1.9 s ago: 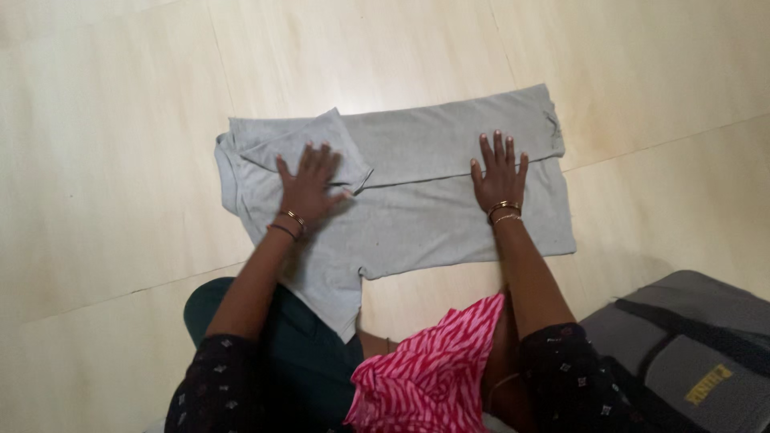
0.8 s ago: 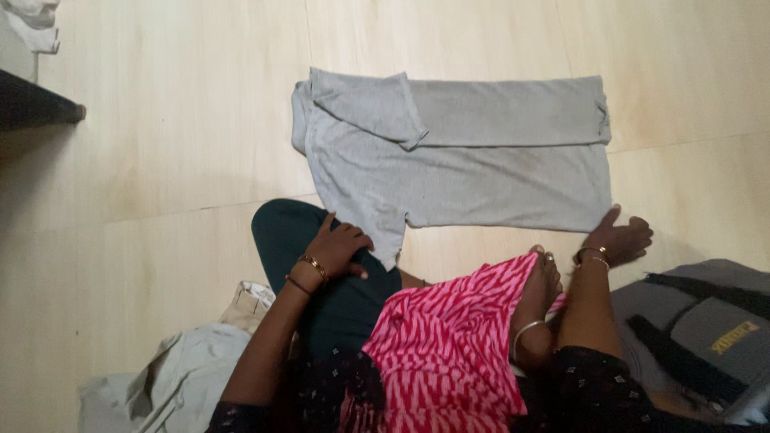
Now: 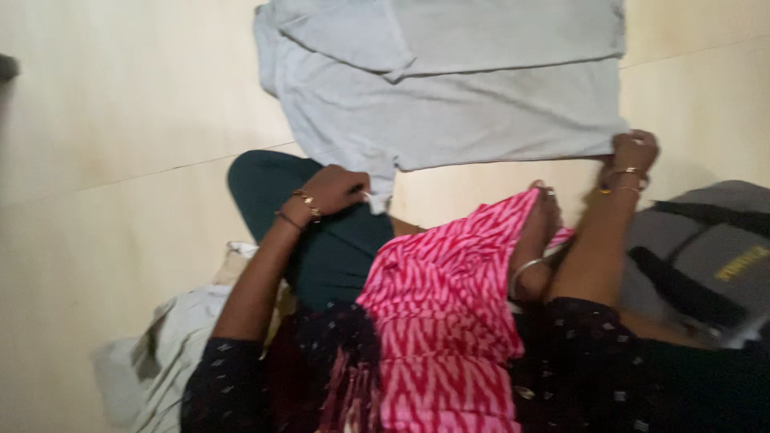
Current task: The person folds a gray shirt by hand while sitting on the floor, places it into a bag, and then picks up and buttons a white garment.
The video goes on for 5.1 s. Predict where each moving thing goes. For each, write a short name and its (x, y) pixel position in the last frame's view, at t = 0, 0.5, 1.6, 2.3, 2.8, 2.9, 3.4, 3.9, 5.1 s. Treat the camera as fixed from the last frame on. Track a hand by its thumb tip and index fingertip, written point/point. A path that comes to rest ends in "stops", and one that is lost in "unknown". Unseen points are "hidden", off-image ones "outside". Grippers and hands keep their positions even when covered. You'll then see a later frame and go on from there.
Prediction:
gray polo shirt: (448, 75) (432, 63) (403, 14) (402, 10) (396, 14) (396, 9) (392, 12) (410, 16) (403, 8)
left hand: (365, 199)/(363, 190) (279, 72)/(285, 62) outside (301, 36)/(280, 5) (245, 25)/(248, 22) (234, 9)/(231, 5) (260, 5)/(292, 27) (278, 23)/(287, 36) (265, 34)/(271, 38)
right hand: (616, 131)/(629, 122) (620, 91)/(633, 83) (363, 56)/(383, 14) outside outside outside (375, 46)/(356, 36) (376, 27)/(392, 12) (447, 30)/(450, 4)

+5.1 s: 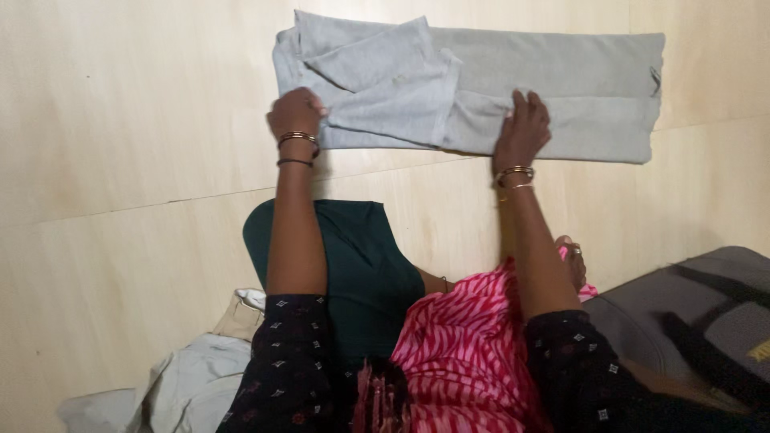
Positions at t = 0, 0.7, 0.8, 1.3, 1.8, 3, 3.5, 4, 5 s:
gray polo shirt: (472, 94) (469, 90) (470, 88) (467, 86) (477, 85) (485, 96) (500, 94) (500, 94) (487, 112)
left hand: (319, 98)/(326, 103) (355, 105)/(343, 95) (353, 103)/(338, 94) (348, 115)/(334, 102) (346, 130)/(324, 109) (466, 113)/(465, 72) (459, 122)/(462, 72) (470, 131)/(473, 85) (466, 139)/(470, 96)
right hand: (508, 116)/(516, 92) (576, 93)/(588, 84) (583, 90)/(589, 81) (643, 111)/(654, 103) (615, 92)/(658, 75) (520, 87)/(533, 61) (530, 81)/(551, 48) (640, 81)/(671, 57) (651, 103)/(673, 97)

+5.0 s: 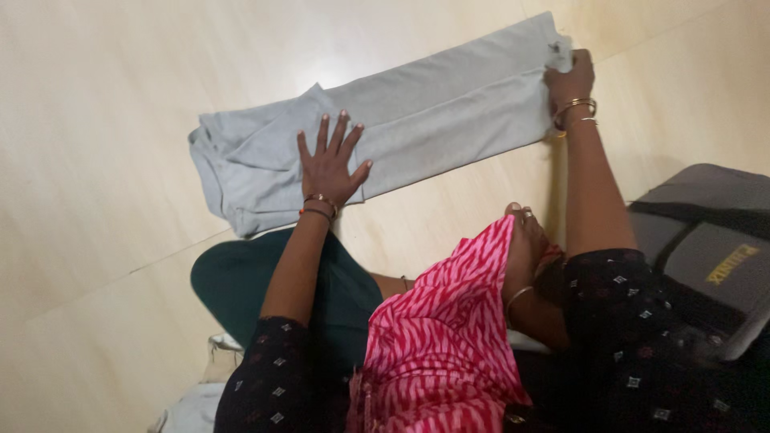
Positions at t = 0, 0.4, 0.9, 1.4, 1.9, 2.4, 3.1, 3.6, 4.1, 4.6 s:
gray polo shirt: (385, 130) (368, 133) (328, 151) (329, 149) (333, 146) (334, 143) (342, 147) (356, 155) stops
left hand: (369, 164)/(359, 124) (362, 157)/(355, 125) (380, 154)/(375, 145) (386, 165)/(364, 130) (389, 161)/(361, 131) (391, 161)/(360, 129) (366, 158)/(347, 118) (266, 175)/(245, 164) (298, 190)/(284, 204) (266, 178)/(271, 190)
right hand: (549, 70)/(566, 59) (512, 52)/(527, 22) (413, 138)/(417, 117) (397, 162)/(394, 139) (352, 109)/(352, 107) (373, 102)/(359, 63) (382, 141)/(380, 111) (391, 151)/(393, 122) (379, 151)/(383, 124) (377, 153)/(382, 127)

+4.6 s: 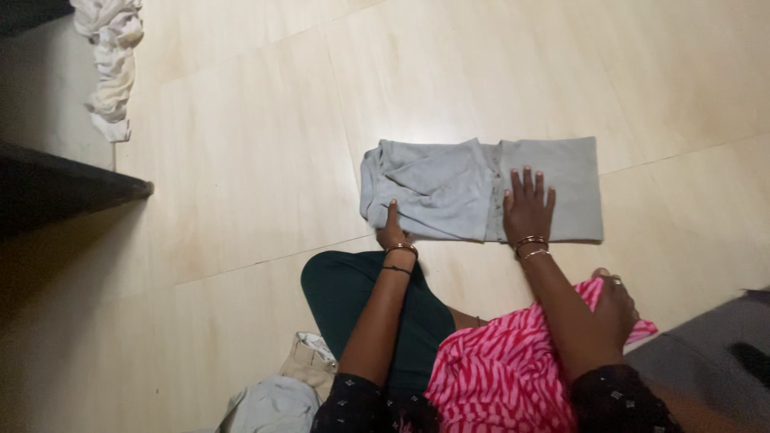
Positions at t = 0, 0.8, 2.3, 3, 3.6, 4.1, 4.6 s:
gray polo shirt: (481, 190) (476, 195) (515, 186) (554, 190) (547, 180) (530, 194) (524, 212)
left hand: (395, 203)/(394, 215) (394, 209)/(387, 207) (489, 192)/(453, 158) (581, 202)/(576, 181) (562, 214)/(558, 175) (544, 207)/(518, 181) (498, 166)/(491, 165)
right hand: (508, 192)/(516, 170) (462, 188)/(474, 159) (469, 147)/(437, 142) (600, 178)/(558, 169) (657, 171)/(614, 158) (608, 161)/(618, 152) (520, 170)/(532, 166)

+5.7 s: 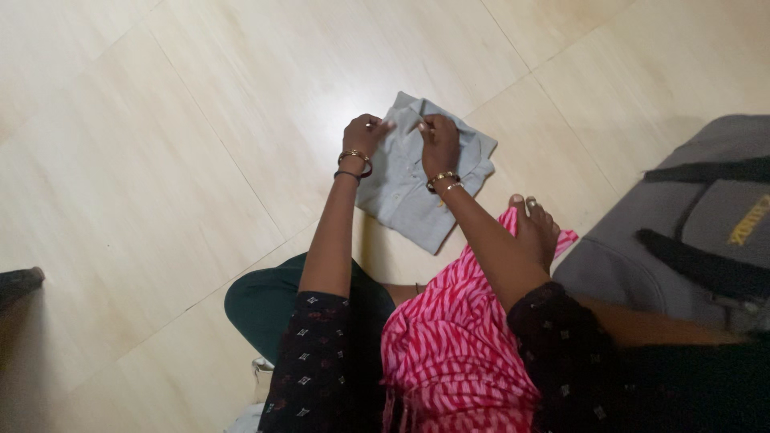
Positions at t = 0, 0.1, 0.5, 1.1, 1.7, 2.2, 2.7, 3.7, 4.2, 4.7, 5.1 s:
gray polo shirt: (423, 171) (424, 166) (421, 170) (422, 167) (397, 172) (401, 170) (397, 171) (393, 171) (386, 168) stops
left hand: (386, 117)/(377, 126) (390, 129)/(379, 127) (394, 118)/(378, 123) (383, 131)/(366, 119) (372, 147)/(354, 141) (356, 150)/(360, 157) (361, 154)/(355, 159) (362, 158)/(353, 132) (385, 187)/(359, 160) (391, 171)/(348, 153) (392, 179)/(344, 164)
right hand: (419, 123)/(426, 122) (419, 120)/(423, 119) (464, 155)/(487, 137) (465, 147)/(494, 132) (419, 159)/(422, 148) (410, 171)/(419, 160) (389, 186)/(386, 151) (412, 164)/(418, 135) (399, 168)/(409, 136) (401, 138)/(407, 105) (368, 97)/(381, 60)

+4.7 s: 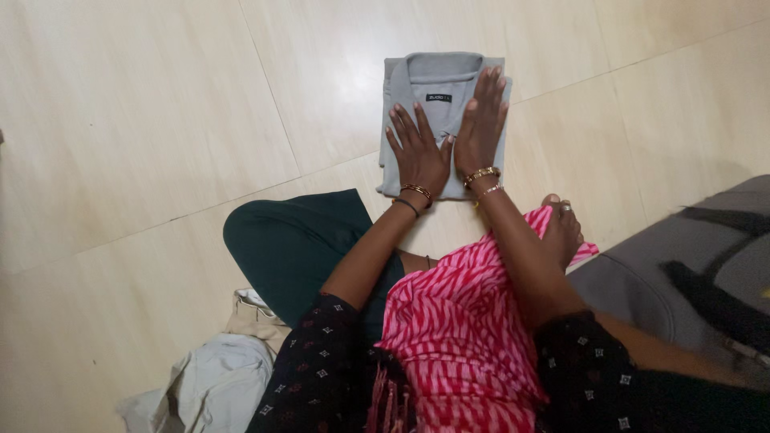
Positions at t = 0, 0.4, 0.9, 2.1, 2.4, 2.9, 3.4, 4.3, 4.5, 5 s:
gray polo shirt: (444, 126) (444, 126) (444, 126) (444, 126) (444, 126) (444, 126) (444, 126) (464, 167) stops
left hand: (451, 135)/(418, 103) (449, 143)/(408, 114) (453, 147)/(428, 114) (466, 147)/(414, 113) (464, 149)/(434, 111) (462, 149)/(416, 113) (470, 148)/(418, 115) (399, 185)/(377, 171) (396, 178)/(384, 173) (398, 166)/(394, 159)
right hand: (475, 103)/(488, 74) (452, 55)/(476, 21) (382, 113)/(382, 77) (437, 73)/(446, 33) (395, 105)/(401, 65) (460, 113)/(474, 83) (478, 69)/(480, 50) (513, 139)/(527, 124) (504, 138)/(526, 127) (487, 157)/(507, 127)

